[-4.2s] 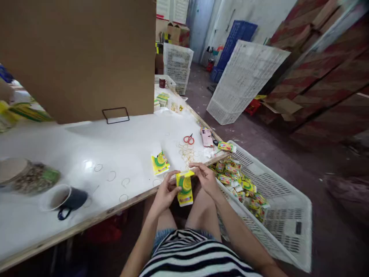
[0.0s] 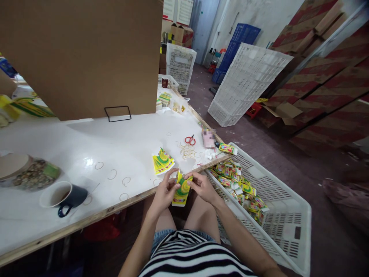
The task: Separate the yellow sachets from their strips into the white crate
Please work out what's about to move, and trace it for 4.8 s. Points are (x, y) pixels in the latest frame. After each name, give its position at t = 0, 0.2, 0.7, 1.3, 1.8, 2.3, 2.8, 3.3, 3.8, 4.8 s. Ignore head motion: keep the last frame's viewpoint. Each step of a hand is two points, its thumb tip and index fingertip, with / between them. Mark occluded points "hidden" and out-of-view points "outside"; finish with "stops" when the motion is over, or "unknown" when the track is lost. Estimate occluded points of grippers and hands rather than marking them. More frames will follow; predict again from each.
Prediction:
yellow and green sachet: (181, 189) (184, 189) (187, 188) (186, 187) (183, 185) (193, 185) hidden hidden hidden hidden
yellow and green sachet: hidden hidden hidden hidden hidden hidden (166, 159) (168, 163) (167, 164) (173, 174)
left hand: (181, 184)/(179, 170) (180, 183)/(182, 171) (183, 184)/(177, 167) (183, 182)/(183, 170) (181, 180)/(179, 168) (191, 179)/(191, 173) (171, 173)/(169, 165) (165, 173)/(164, 167) (162, 167)/(163, 168) (171, 172)/(175, 166)
right hand: (187, 182)/(183, 179) (190, 178)/(184, 176) (190, 175)/(190, 162) (189, 177)/(185, 170) (186, 177)/(183, 168) (195, 174)/(194, 173) (206, 159)/(205, 156) (174, 163)/(175, 164) (173, 165)/(174, 168) (178, 172)/(178, 174)

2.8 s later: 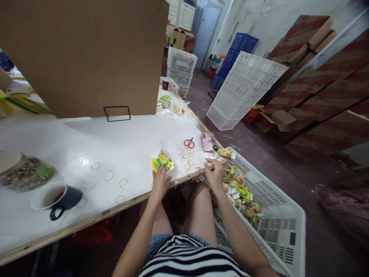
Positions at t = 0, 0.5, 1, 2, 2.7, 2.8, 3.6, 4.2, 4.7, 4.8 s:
yellow and green sachet: (165, 162) (167, 165) (166, 166) (173, 176) (171, 178) (172, 177) (180, 187) (185, 188) stops
left hand: (169, 176)/(168, 168) (164, 176)/(164, 170) (161, 169)/(163, 170) (171, 174)/(175, 168) (167, 170)/(166, 171) (170, 173)/(164, 168) (178, 188)/(171, 168) (182, 190)/(180, 172) (183, 190)/(178, 170) (183, 188)/(180, 172)
right hand: (205, 162)/(205, 159) (173, 165)/(174, 167) (173, 167)/(173, 171) (178, 175)/(177, 177) (174, 179)/(177, 184) (175, 178)/(178, 182) (184, 181)/(184, 170) (189, 175)/(187, 175) (191, 173)/(186, 165) (193, 172)/(186, 174)

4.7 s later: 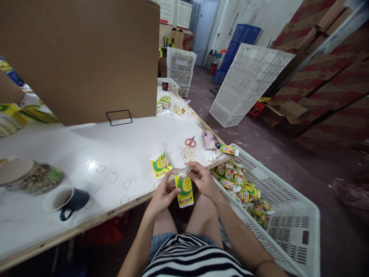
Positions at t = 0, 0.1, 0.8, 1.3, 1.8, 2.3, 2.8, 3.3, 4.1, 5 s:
yellow and green sachet: (184, 190) (183, 189) (182, 187) (180, 181) (180, 183) (180, 188) (182, 184) (236, 161) hidden hidden
yellow and green sachet: hidden hidden hidden hidden hidden hidden hidden (162, 165) (172, 175) (173, 182)
left hand: (182, 190)/(177, 170) (181, 189)/(178, 173) (180, 186)/(175, 170) (180, 183)/(177, 168) (179, 185)/(176, 169) (178, 182)/(179, 174) (179, 181)/(182, 179) (165, 175)/(163, 167) (164, 179)/(161, 170) (175, 181)/(170, 172)
right hand: (188, 173)/(184, 165) (190, 172)/(184, 174) (180, 178)/(180, 170) (183, 178)/(185, 164) (182, 178)/(179, 169) (184, 176)/(183, 175) (185, 178)/(182, 179) (232, 158)/(233, 155) (177, 175)/(181, 172) (178, 180)/(179, 177)

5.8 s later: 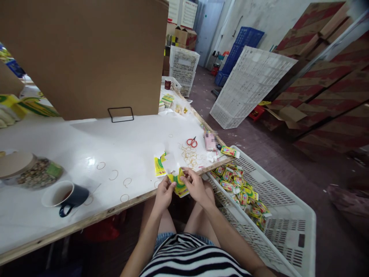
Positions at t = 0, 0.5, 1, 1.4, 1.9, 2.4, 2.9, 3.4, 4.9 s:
yellow and green sachet: (179, 183) (179, 184) (183, 194) (181, 189) (182, 191) (187, 190) hidden hidden hidden
yellow and green sachet: hidden hidden hidden hidden hidden hidden (165, 162) (182, 172) (175, 192)
left hand: (178, 181)/(177, 175) (178, 183)/(168, 170) (182, 193)/(176, 179) (180, 188)/(177, 174) (181, 187)/(177, 173) (185, 182)/(188, 179) (165, 173)/(168, 172) (174, 179)/(174, 171) (177, 184)/(183, 184)
right hand: (182, 177)/(180, 172) (183, 179)/(184, 167) (184, 180)/(183, 183) (187, 176)/(182, 176) (182, 181)/(180, 174) (190, 179)/(188, 179) (199, 168)/(197, 169) (187, 176)/(191, 171) (183, 174)/(183, 175)

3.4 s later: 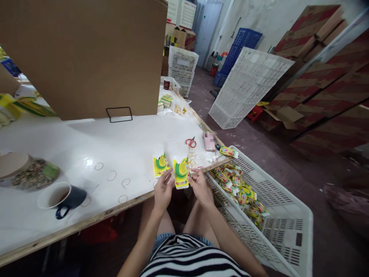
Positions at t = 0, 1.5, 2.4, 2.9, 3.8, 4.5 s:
yellow and green sachet: (181, 172) (174, 193) (182, 188) (184, 195) (184, 191) (184, 190)
left hand: (173, 179)/(173, 171) (177, 185)/(182, 184) (180, 189)/(176, 171) (182, 194)/(175, 182) (183, 192)/(182, 175) (184, 189)/(180, 174)
right hand: (186, 176)/(190, 171) (182, 175)/(183, 175) (186, 182)/(187, 171) (185, 183)/(182, 182) (186, 182)/(184, 175) (185, 182)/(182, 173)

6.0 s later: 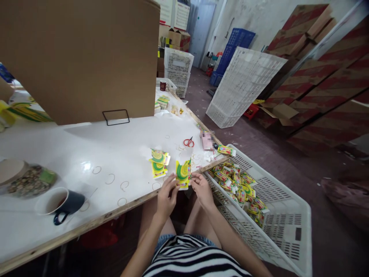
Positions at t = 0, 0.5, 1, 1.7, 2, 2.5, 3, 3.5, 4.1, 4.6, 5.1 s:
yellow and green sachet: (183, 174) (180, 185) (178, 186) (175, 188) (177, 192) (175, 195) (174, 195) (175, 194) (181, 188) (184, 188) (188, 198)
left hand: (178, 186)/(180, 180) (175, 181)/(180, 174) (174, 182)/(179, 174) (172, 179)/(177, 176) (172, 183)/(180, 179) (172, 184)/(179, 179) (177, 187)/(181, 182) (179, 187)/(181, 179) (179, 181)/(179, 180) (183, 188)/(173, 170) (187, 194)/(180, 181)
right hand: (189, 179)/(191, 175) (186, 185)/(186, 184) (182, 185)/(183, 182) (183, 183)/(185, 182) (181, 185)/(178, 170) (180, 188)/(178, 178) (185, 185)/(186, 184) (183, 187)/(182, 188) (183, 181)/(185, 187) (189, 182)/(188, 169) (189, 181)/(188, 186)

